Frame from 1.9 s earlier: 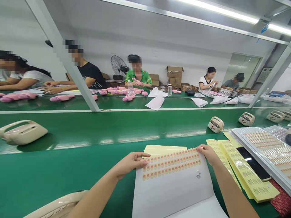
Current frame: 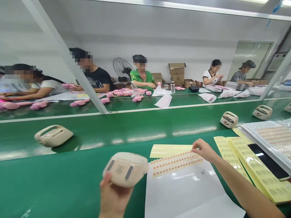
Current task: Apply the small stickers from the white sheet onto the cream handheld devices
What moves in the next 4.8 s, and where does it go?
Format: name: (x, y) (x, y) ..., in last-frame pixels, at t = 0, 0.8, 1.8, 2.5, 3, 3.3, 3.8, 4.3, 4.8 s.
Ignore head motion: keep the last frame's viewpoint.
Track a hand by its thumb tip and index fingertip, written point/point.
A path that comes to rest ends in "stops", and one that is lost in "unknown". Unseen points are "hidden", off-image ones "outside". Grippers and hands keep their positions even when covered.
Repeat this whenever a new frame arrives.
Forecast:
white sheet of orange stickers: (184, 187) (189, 182) (189, 182) (189, 182) (189, 182) (195, 183) (196, 187) stops
cream handheld device: (126, 169) (147, 166) (150, 167) (147, 170) (154, 169) (158, 167) (170, 177) (169, 182) (169, 185)
left hand: (112, 167)/(121, 157) (130, 175)/(141, 157) (136, 173)/(147, 154) (136, 174)/(147, 155) (138, 173)/(150, 156) (139, 169)/(152, 154) (168, 192)/(163, 163) (163, 199)/(168, 167) (166, 201)/(168, 168)
right hand: (192, 149)/(193, 151) (159, 163)/(165, 166) (157, 166)/(167, 167) (159, 171)/(159, 158) (184, 148)/(180, 146) (198, 151)/(197, 151) (183, 158)/(185, 157) (170, 181)/(171, 179) (170, 181)/(170, 182)

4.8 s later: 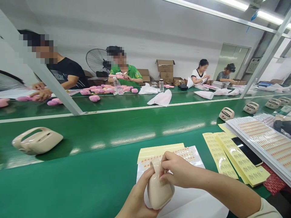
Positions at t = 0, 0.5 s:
right hand: (160, 182)/(160, 183) (164, 188)/(151, 167)

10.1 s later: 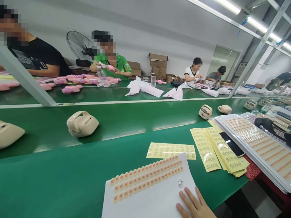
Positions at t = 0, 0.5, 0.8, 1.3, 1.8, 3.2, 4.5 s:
white sheet of orange stickers: (150, 191) (154, 181) (153, 178) (153, 181) (154, 177) (152, 178) (149, 178)
yellow label sheet: (171, 151) (171, 151) (171, 151) (171, 151) (160, 144) (172, 139) (171, 139)
small silvery sticker: (181, 183) (181, 183) (181, 183) (181, 183) (181, 183) (181, 183) (180, 176)
right hand: outside/(174, 207) (172, 184)/(170, 161) (164, 180)/(164, 159) (167, 162)/(166, 155) (178, 150)/(177, 144) (183, 150)/(178, 146) (179, 177)/(180, 178)

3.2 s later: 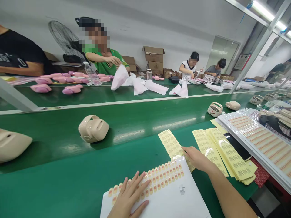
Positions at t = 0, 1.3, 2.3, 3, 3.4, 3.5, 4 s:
cream handheld device: (94, 129) hidden (146, 145) (140, 153) stops
small silvery sticker: (182, 190) (186, 186) (177, 117) (152, 145) (139, 159) stops
right hand: (186, 154)/(180, 149) (183, 186)/(185, 187) (163, 147)/(176, 120) (155, 140)/(159, 139) (140, 155)/(145, 154) (140, 154)/(145, 155) (140, 152)/(143, 155)

